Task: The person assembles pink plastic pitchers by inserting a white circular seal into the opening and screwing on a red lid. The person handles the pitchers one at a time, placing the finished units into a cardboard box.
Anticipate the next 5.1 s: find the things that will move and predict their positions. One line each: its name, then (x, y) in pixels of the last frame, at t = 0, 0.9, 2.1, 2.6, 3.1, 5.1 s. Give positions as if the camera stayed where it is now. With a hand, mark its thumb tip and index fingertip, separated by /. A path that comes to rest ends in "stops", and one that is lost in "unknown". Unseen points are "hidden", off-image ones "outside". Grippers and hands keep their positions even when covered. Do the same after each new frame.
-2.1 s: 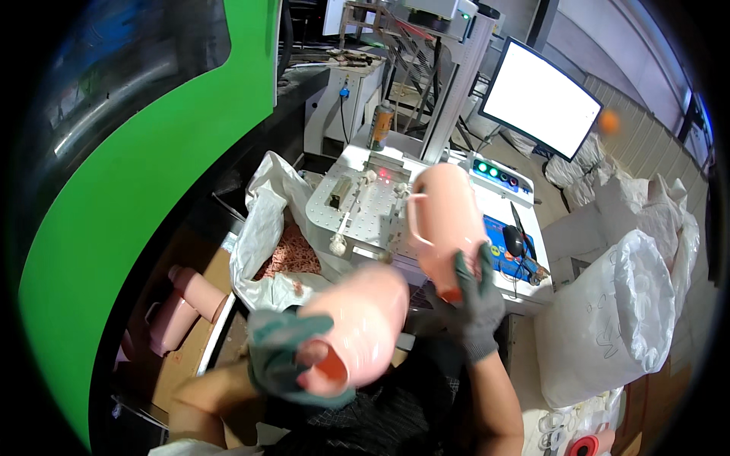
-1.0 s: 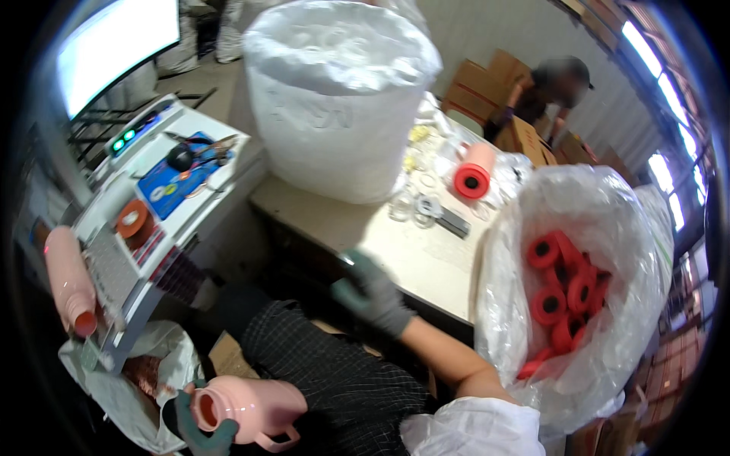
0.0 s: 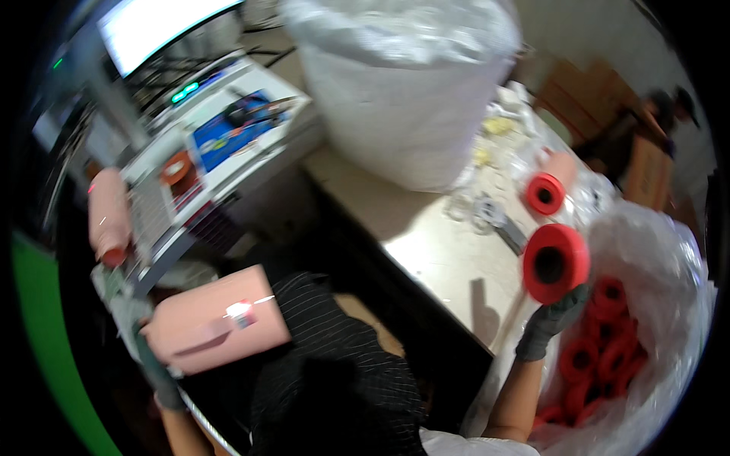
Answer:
pink plastic pitcher: (214, 323) (245, 335) (257, 350) (498, 214) hidden (518, 127)
pink plastic pitcher: (166, 403) (166, 403) (166, 403) (166, 403) (166, 403) (244, 360)
red round lid: (555, 263) (311, 295) (348, 336) (450, 265) hidden (496, 129)
left hand: (139, 339)/(140, 324) (204, 351)/(210, 348) (176, 336)/(182, 329) (279, 367)/(231, 332) (184, 388)/(179, 393) (315, 369)/(304, 325)
right hand: (566, 276)/(578, 262) (290, 337)/(282, 288) (365, 268)/(321, 228) (476, 247)/(456, 245) (378, 219)/(372, 225) (315, 356)/(318, 346)

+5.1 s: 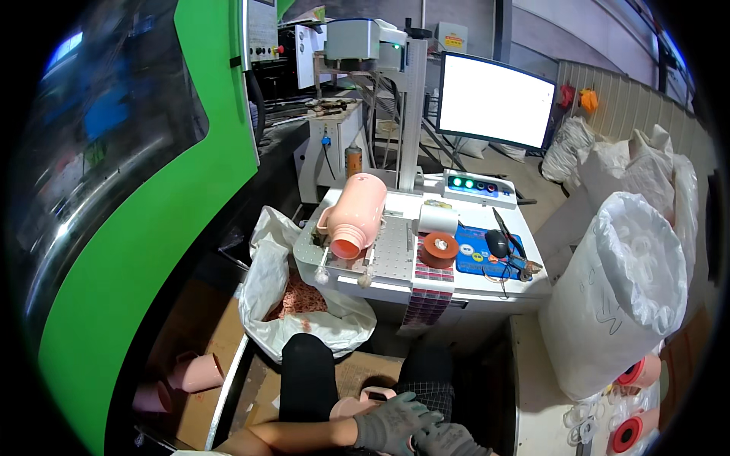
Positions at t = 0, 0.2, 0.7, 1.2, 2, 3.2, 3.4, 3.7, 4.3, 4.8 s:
pink plastic pitcher: (359, 408) (367, 419) (367, 432) (376, 417) (384, 423) hidden hidden (368, 416) (385, 439) (465, 396)
white circular seal: hidden hidden hidden (585, 427) (394, 404) hidden hidden hidden hidden hidden
left hand: (412, 455)/(435, 425) (391, 431)/(406, 402) (367, 452)/(384, 422) (373, 431)/(399, 395) (395, 427)/(406, 409) (396, 385)/(402, 377) (381, 388)/(397, 370) (384, 408)/(386, 393) (408, 453)/(416, 419) (409, 316)/(400, 306)
right hand: (416, 447)/(423, 443) (447, 428)/(450, 423) (385, 362)/(396, 340) (572, 435)/(578, 434) (424, 392)/(420, 381) (366, 404)/(379, 401) (363, 402)/(373, 395) (371, 423)/(376, 416) outside/(443, 439) (455, 448)/(501, 424)

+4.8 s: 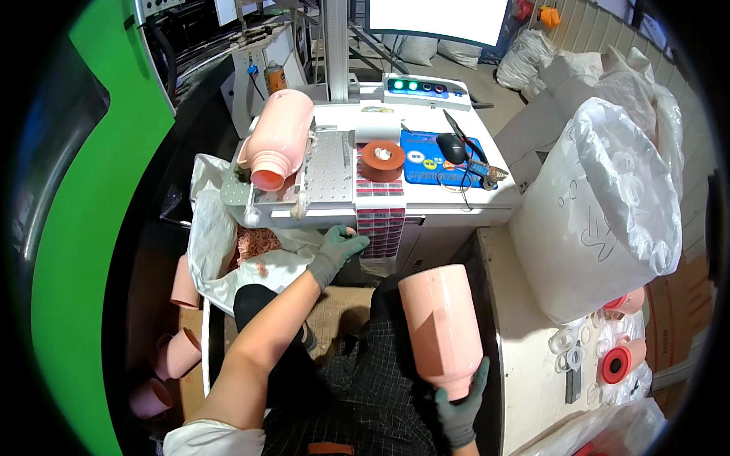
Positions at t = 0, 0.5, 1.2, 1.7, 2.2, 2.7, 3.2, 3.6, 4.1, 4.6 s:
pink plastic pitcher: (279, 137) (279, 137) (279, 137) (279, 137) (279, 137) (282, 156) (279, 376) (299, 377) (312, 367) (320, 352)
pink plastic pitcher: (440, 328) (435, 328) (435, 331) (429, 333) (426, 324) (397, 193) (287, 130) (282, 137) stops
small barcode sticker: hidden (350, 203) (414, 304) (405, 308) (399, 300) (352, 156) hidden hidden hidden hidden
left hand: (365, 241)/(354, 230) (356, 210)/(351, 197) (404, 302)/(408, 302) (392, 283)/(389, 274) (374, 252)/(367, 247) (268, 217)/(269, 193) (297, 380)/(273, 336) (309, 370)/(294, 324) (278, 350)/(277, 308) (278, 326)/(281, 299)
right hand: (439, 389)/(485, 357) (427, 391)/(474, 359) (417, 394)/(469, 365) (410, 392)/(459, 370) (425, 388)/(467, 356) (411, 270)/(448, 217) (282, 186)/(265, 151) (279, 190)/(260, 148) (513, 363)/(531, 354) (596, 440)/(604, 446)

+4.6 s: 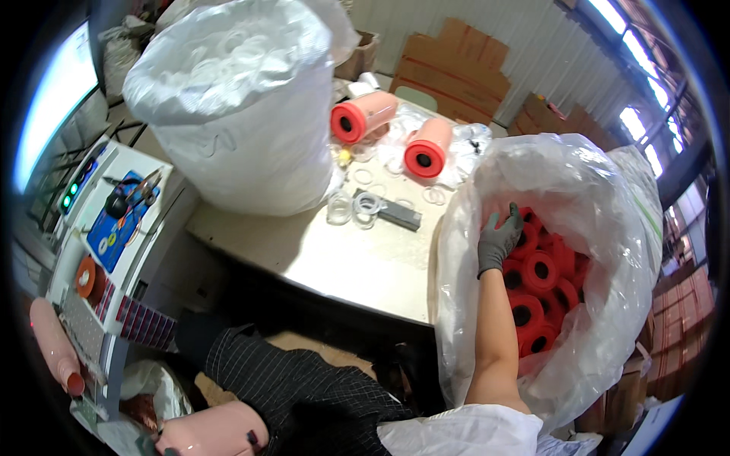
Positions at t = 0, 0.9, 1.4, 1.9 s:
pink plastic pitcher: (214, 433) (219, 398) (216, 388) (244, 381)
red round lid: (521, 237) (229, 358) (260, 325) (312, 330)
left hand: (174, 453)/(155, 437) (196, 421)/(193, 407) (163, 437)/(166, 428) (179, 434)/(159, 409)
right hand: (491, 214)/(507, 208) (257, 392)/(227, 357) (270, 327)/(254, 316) (339, 283)/(307, 271)

